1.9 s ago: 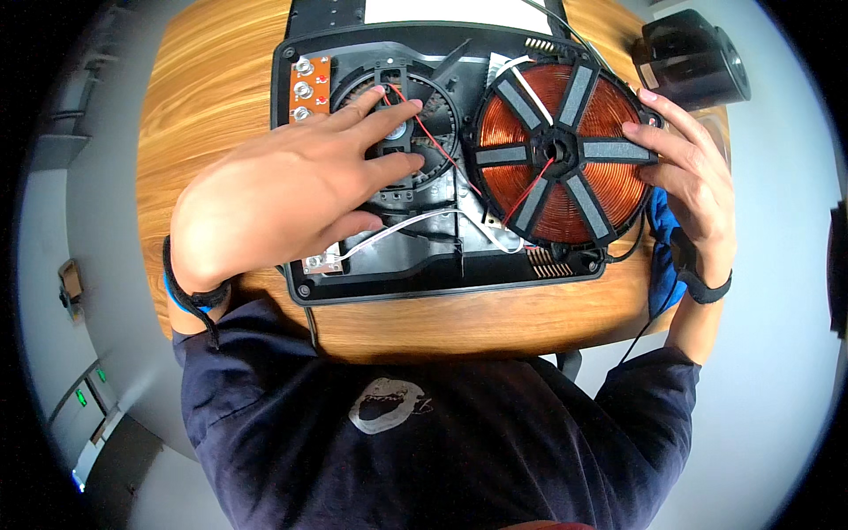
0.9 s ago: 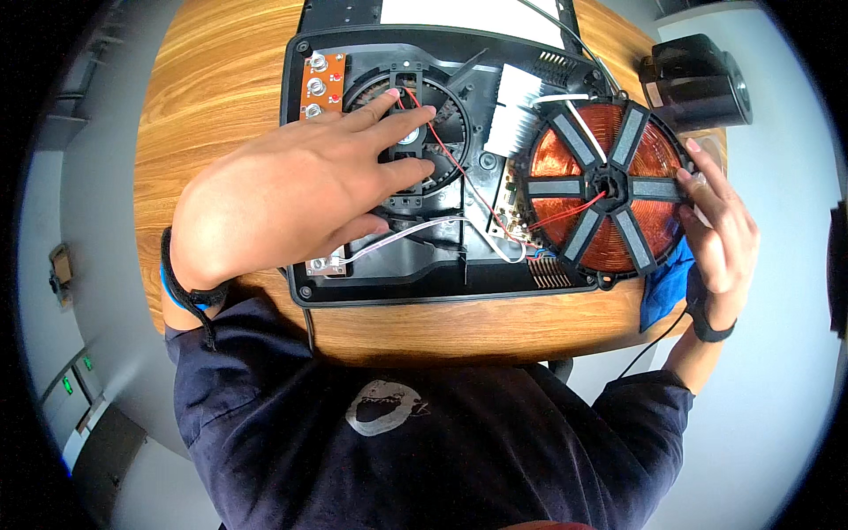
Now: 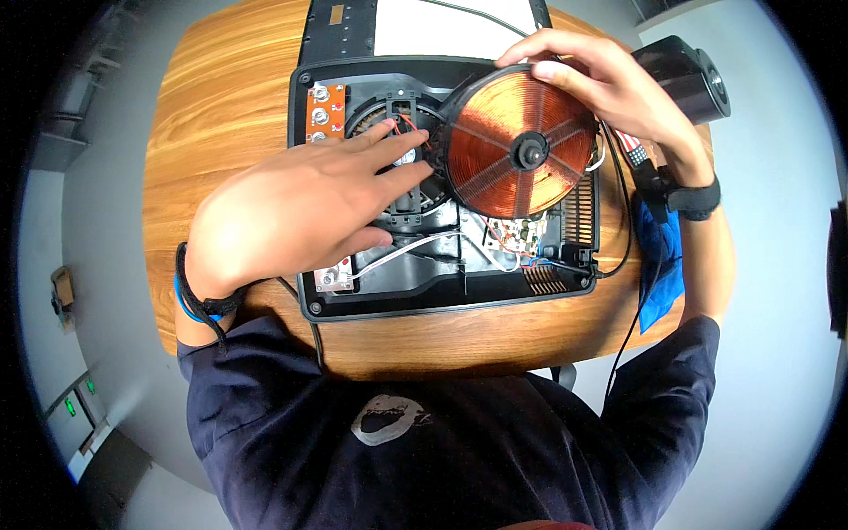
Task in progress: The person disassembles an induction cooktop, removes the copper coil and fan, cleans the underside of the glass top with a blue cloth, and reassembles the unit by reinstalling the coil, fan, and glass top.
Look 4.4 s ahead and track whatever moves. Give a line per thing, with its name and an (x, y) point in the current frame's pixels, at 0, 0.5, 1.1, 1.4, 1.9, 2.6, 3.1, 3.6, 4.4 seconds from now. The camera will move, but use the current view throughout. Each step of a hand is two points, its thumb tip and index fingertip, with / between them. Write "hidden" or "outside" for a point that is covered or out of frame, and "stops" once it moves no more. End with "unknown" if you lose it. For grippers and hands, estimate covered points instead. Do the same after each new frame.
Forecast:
round copper induction coil: (523, 146) (519, 141) (506, 148) (507, 150) (504, 150) (498, 162) (498, 172) stops
left hand: (367, 234)/(420, 165) (361, 226)/(419, 158) (363, 257)/(406, 196) (376, 235)/(442, 162) (430, 192)/(555, 137) (431, 211)/(559, 136) (442, 229)/(554, 146) (435, 232)/(549, 144) (442, 254)/(500, 183)
right hand: (535, 72)/(509, 62) (536, 86)/(521, 50) (530, 174)/(534, 70) (557, 196)/(572, 117) (579, 158)/(574, 117) (564, 163)/(555, 117) (568, 168)/(557, 124) (562, 166)/(555, 127) (685, 181)/(686, 167)

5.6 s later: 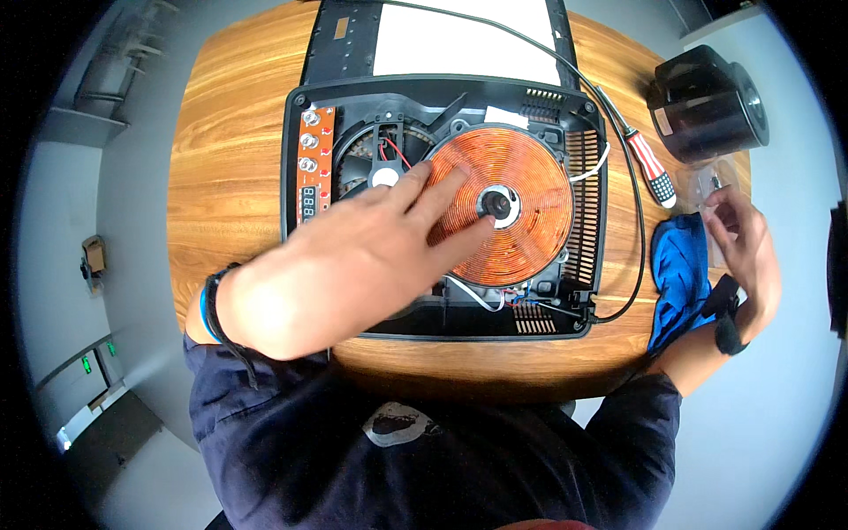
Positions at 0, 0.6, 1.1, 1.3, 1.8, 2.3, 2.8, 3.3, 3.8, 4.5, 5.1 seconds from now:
small metal screw: hidden hidden hidden hidden hidden hidden hidden hidden hidden (719, 206) (564, 175)
left hand: (417, 279)/(485, 222) (367, 263)/(409, 172) (368, 254)/(393, 187) (369, 250)/(393, 186) (393, 267)/(445, 194) (404, 248)/(448, 179) (413, 251)/(454, 184) (406, 248)/(446, 187) (399, 257)/(439, 191) (402, 253)/(440, 190) (491, 214)/(528, 145)
right hand: (709, 216)/(716, 210) (504, 246)/(464, 153) (500, 209)/(474, 153) (496, 211)/(472, 154) (502, 226)/(488, 153) (718, 226)/(720, 215) (698, 220)/(702, 215) (704, 211)/(705, 202) (710, 218)/(714, 208) (720, 214)/(722, 207) (575, 184)/(573, 168)

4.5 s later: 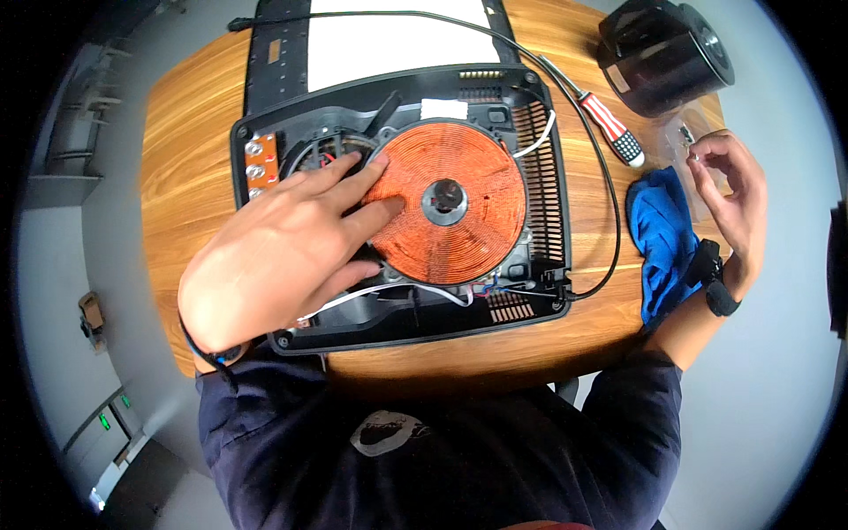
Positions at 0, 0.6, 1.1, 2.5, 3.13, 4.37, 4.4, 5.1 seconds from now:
screwdriver with stars-and-stripes handle: (600, 117) hidden hidden (596, 177) (566, 197) (625, 182) (628, 184) (623, 219)
small metal screw: (692, 156) (511, 155) (503, 171) (439, 158) (443, 172) (520, 152) (522, 153) (528, 222)
left hand: (362, 266)/(388, 196) (433, 215)/(459, 135) (489, 170)/(493, 154) (430, 167)/(419, 154) (432, 181)/(418, 165) (423, 289)/(486, 241) (427, 292)/(495, 245) (408, 270)/(509, 233)
right hand: (694, 164)/(695, 157) (524, 163)/(518, 147) (509, 174)/(523, 148) (596, 204)/(599, 165) (570, 226)/(567, 178) (627, 208)/(640, 173) (631, 207)/(643, 173) (642, 242)/(648, 203)

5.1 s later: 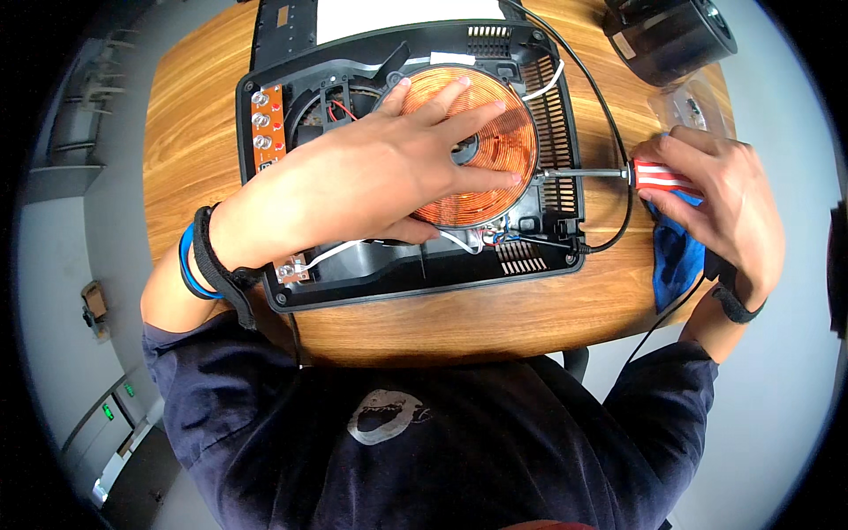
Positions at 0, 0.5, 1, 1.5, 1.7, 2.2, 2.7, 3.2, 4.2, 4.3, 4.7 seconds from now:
screwdriver with stars-and-stripes handle: (635, 174) (633, 179) (623, 180) (588, 185) (570, 182) (585, 154) (566, 181) (593, 165) (596, 170) (601, 176) (603, 177)
left hand: (415, 223)/(521, 181) (415, 222)/(516, 181) (421, 221)/(518, 180) (431, 218)/(519, 182) (402, 220)/(478, 178) (384, 229)/(450, 188) (394, 224)/(454, 186) unknown
right hand: (655, 195)/(659, 155) (656, 192)/(651, 161) (661, 195)/(649, 163) (651, 211)/(637, 183) (634, 218)/(625, 183) (636, 187)/(633, 103) (634, 226)/(635, 149) (654, 189)/(661, 123) (657, 211)/(661, 142) (654, 220)/(672, 147) (642, 227)/(671, 146)

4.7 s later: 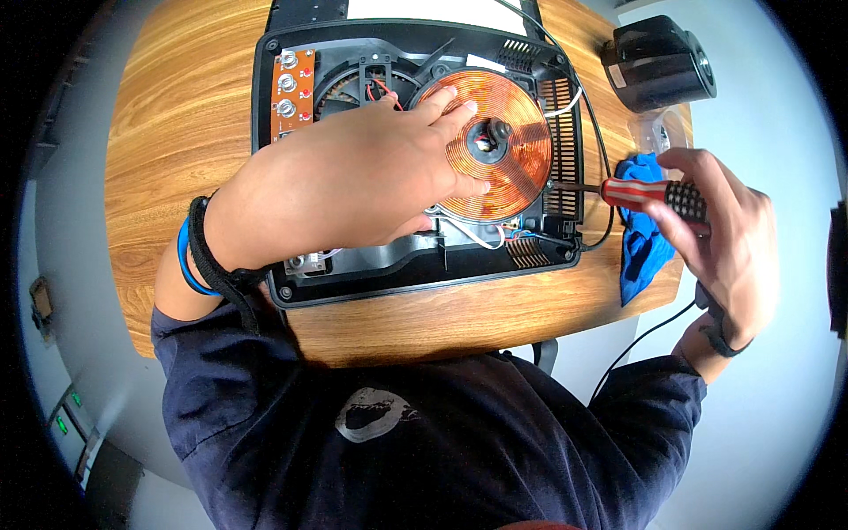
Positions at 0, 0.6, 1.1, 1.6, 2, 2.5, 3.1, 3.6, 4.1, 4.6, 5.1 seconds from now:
screwdriver with stars-and-stripes handle: (627, 192) (629, 195) (667, 127) (597, 106) (609, 100) stops
black power cord with plug: (566, 54) (566, 54) (566, 54) (566, 54) (566, 54) (583, 73) (601, 76) (605, 77) (606, 79) (591, 71) (591, 71)
left hand: (414, 213)/(476, 180) (410, 216)/(478, 181) (410, 220)/(481, 185) (389, 235)/(479, 192) (362, 246)/(449, 185) (305, 213)/(434, 180) (407, 255)/(475, 211) (497, 257)/(548, 236) (493, 252)/(541, 232) (509, 247)/(547, 235) (476, 222)/(537, 195)
right hand: (642, 232)/(668, 173) (645, 209)/(667, 176) (693, 152)/(689, 137) (612, 144)/(609, 127) (590, 222)/(599, 202) (591, 253)/(599, 234) (594, 244)/(593, 233) (586, 247)/(584, 238) (587, 248)/(576, 233) (619, 162)/(618, 143) (646, 152)/(648, 141)

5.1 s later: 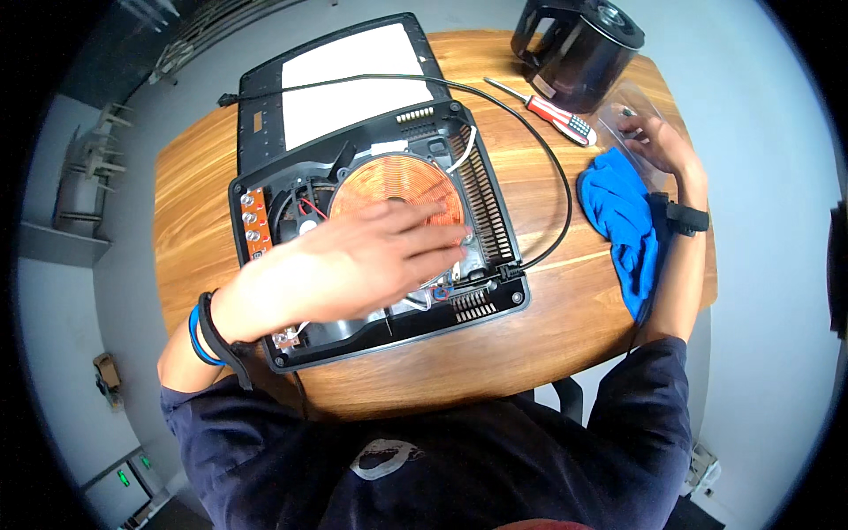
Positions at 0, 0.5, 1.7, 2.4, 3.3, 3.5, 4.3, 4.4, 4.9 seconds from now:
black power cord with plug: (494, 101) (494, 101) (542, 62) (659, 130) (483, 179) stops
left hand: (407, 286)/(457, 248) (358, 148)/(377, 104) (343, 20)/(373, 5) (505, 105)/(535, 93) (291, 105)/(264, 61) (272, 116)/(239, 83) (264, 108)/(246, 86) (260, 102)/(245, 79) (241, 43)/(243, 35)
right hand: (629, 144)/(626, 131) (630, 146)/(629, 142) (639, 155)/(634, 149) (634, 151)/(631, 142) (645, 132)/(650, 137) (671, 108)/(668, 97) (573, 161)/(576, 137) (540, 137)/(541, 116) (451, 124)/(427, 97)

